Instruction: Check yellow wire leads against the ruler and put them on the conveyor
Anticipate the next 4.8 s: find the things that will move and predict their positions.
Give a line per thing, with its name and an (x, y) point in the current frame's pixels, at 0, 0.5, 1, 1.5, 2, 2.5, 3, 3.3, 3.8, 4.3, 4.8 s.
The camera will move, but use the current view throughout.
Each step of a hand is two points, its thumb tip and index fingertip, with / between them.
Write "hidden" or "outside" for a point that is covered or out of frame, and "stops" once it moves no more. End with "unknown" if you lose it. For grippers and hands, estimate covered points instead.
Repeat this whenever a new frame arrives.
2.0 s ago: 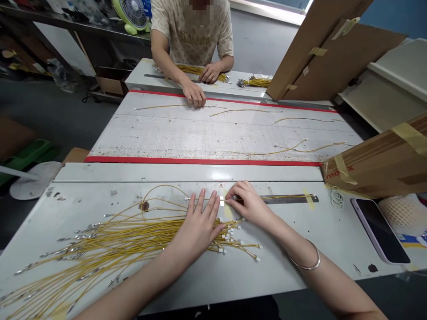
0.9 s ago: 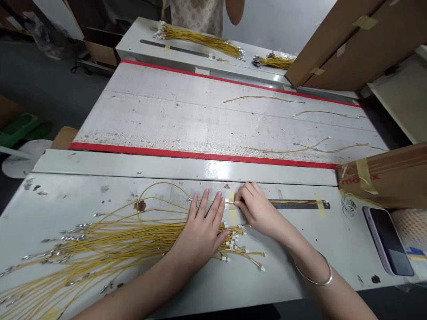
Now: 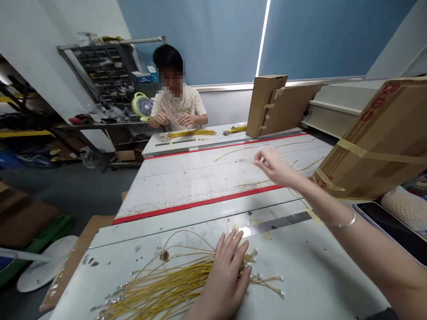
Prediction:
yellow wire lead: (268, 163) (225, 183) (224, 186) (227, 186) (227, 187) (238, 182) stops
yellow wire lead: hidden hidden hidden hidden hidden hidden hidden (186, 259) (192, 267) (190, 268) (275, 225)
left hand: (243, 264)/(251, 242) (231, 254)/(239, 240) (236, 259)/(241, 245) (236, 258)/(240, 244) (234, 263)/(240, 259) (235, 255)/(238, 249) (222, 254)/(223, 258) (223, 245)/(224, 252) (232, 252)/(234, 259) (232, 260)/(233, 270) (219, 261)/(219, 269)
right hand: (254, 160)/(257, 164) (213, 177)/(214, 179) (210, 189)/(215, 189) (218, 187)/(215, 184) (221, 197)/(218, 195) (233, 256)/(236, 253) (241, 242)/(245, 250) (240, 239)/(237, 237) (236, 250)/(237, 249) (240, 245)/(248, 256) (314, 184)/(328, 205)

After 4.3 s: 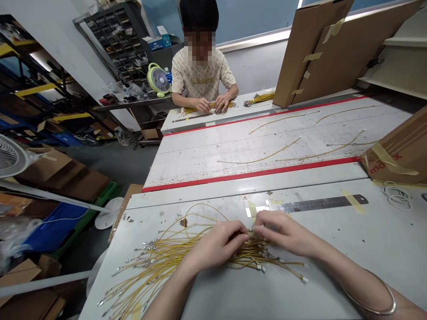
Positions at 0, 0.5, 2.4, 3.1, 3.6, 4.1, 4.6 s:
yellow wire lead: (204, 237) (301, 210) (294, 199) (297, 197) (296, 199) (296, 203) (288, 203)
left hand: (245, 236)/(246, 245) (232, 235)/(232, 242) (242, 226)/(241, 200) (244, 227)/(241, 200) (244, 227)/(241, 201) (248, 230)/(247, 209) (251, 233)/(249, 206)
right hand: (256, 224)/(264, 236) (373, 163)/(388, 193) (355, 191)/(353, 186) unknown

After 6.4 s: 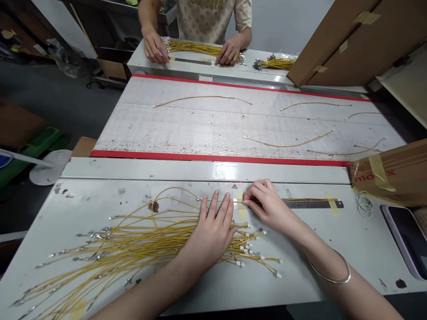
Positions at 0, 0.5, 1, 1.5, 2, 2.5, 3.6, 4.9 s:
yellow wire lead: (268, 200) (269, 200) (268, 200) (381, 21) (235, 149) (236, 150) (273, 151) (273, 151)
left hand: (236, 226)/(233, 201) (234, 226)/(233, 201) (239, 232)/(253, 209) (236, 238)/(252, 221) (233, 234)/(247, 217) (232, 231)/(246, 214) (219, 216)/(220, 221) (225, 220)/(225, 226)
right hand: (244, 199)/(247, 203) (245, 200)/(248, 204) (244, 201)/(247, 205) outside/(412, 12) (223, 148)/(224, 151) (227, 148)/(226, 149) (252, 207)/(253, 210) (245, 241)/(252, 247)

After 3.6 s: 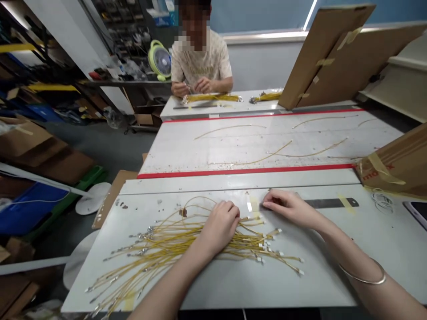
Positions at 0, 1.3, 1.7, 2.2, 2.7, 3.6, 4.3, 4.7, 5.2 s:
yellow wire lead: hidden (203, 227) (205, 229) (284, 207) (294, 205) (298, 203) (294, 208) (295, 203) (294, 202)
left hand: (237, 217)/(238, 221) (241, 217)/(242, 222) (249, 222)/(252, 226) (242, 221)/(243, 227) (233, 221)/(236, 228) (219, 208)/(224, 212) (229, 204)/(230, 206) (254, 223)/(252, 202) (250, 224)/(253, 200)
right hand: (263, 204)/(265, 209) (260, 230)/(268, 238) (258, 222)/(256, 224) (357, 175)/(354, 194) (365, 187)/(369, 191) (362, 193)/(367, 204) (358, 194)/(364, 208) (355, 193)/(363, 207) (354, 192)/(355, 199)

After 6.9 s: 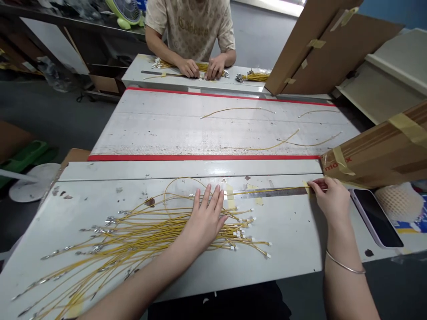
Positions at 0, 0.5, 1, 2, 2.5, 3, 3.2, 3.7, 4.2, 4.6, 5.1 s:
yellow wire lead: (252, 191) (255, 191) (256, 189) (324, 73) (218, 142) (240, 138) stops
left hand: (227, 213)/(223, 193) (227, 213)/(224, 193) (224, 213)/(223, 193) (223, 217)/(235, 194) unknown
right hand: (310, 179)/(313, 185) (229, 192)/(232, 195) (231, 191)/(234, 195) (306, 70)/(312, 77) (201, 142)/(206, 143) (230, 156)/(238, 185) (266, 174)/(281, 225) (246, 183)/(295, 274) (222, 198)/(234, 264) (224, 195)/(231, 259) (226, 198)/(237, 242)

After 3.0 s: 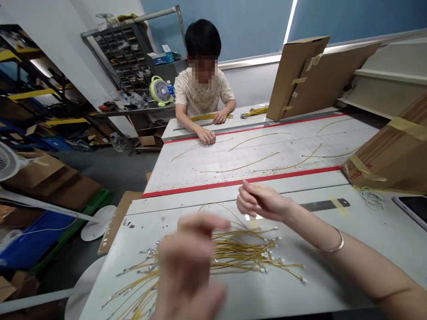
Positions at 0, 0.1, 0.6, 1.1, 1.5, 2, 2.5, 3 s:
left hand: (225, 259)/(225, 230) (244, 203)/(242, 183) (286, 216)/(286, 192) (274, 210)/(272, 197) (269, 202)/(268, 198) (278, 214)/(279, 204) (272, 212)/(274, 198) (272, 202)/(270, 201)
right hand: (239, 178)/(250, 199) (258, 186)/(282, 223) (255, 197)/(309, 269) (242, 214)/(261, 270) (245, 212)/(257, 266) (243, 210)/(258, 248) (246, 210)/(257, 259) (244, 206)/(258, 248)

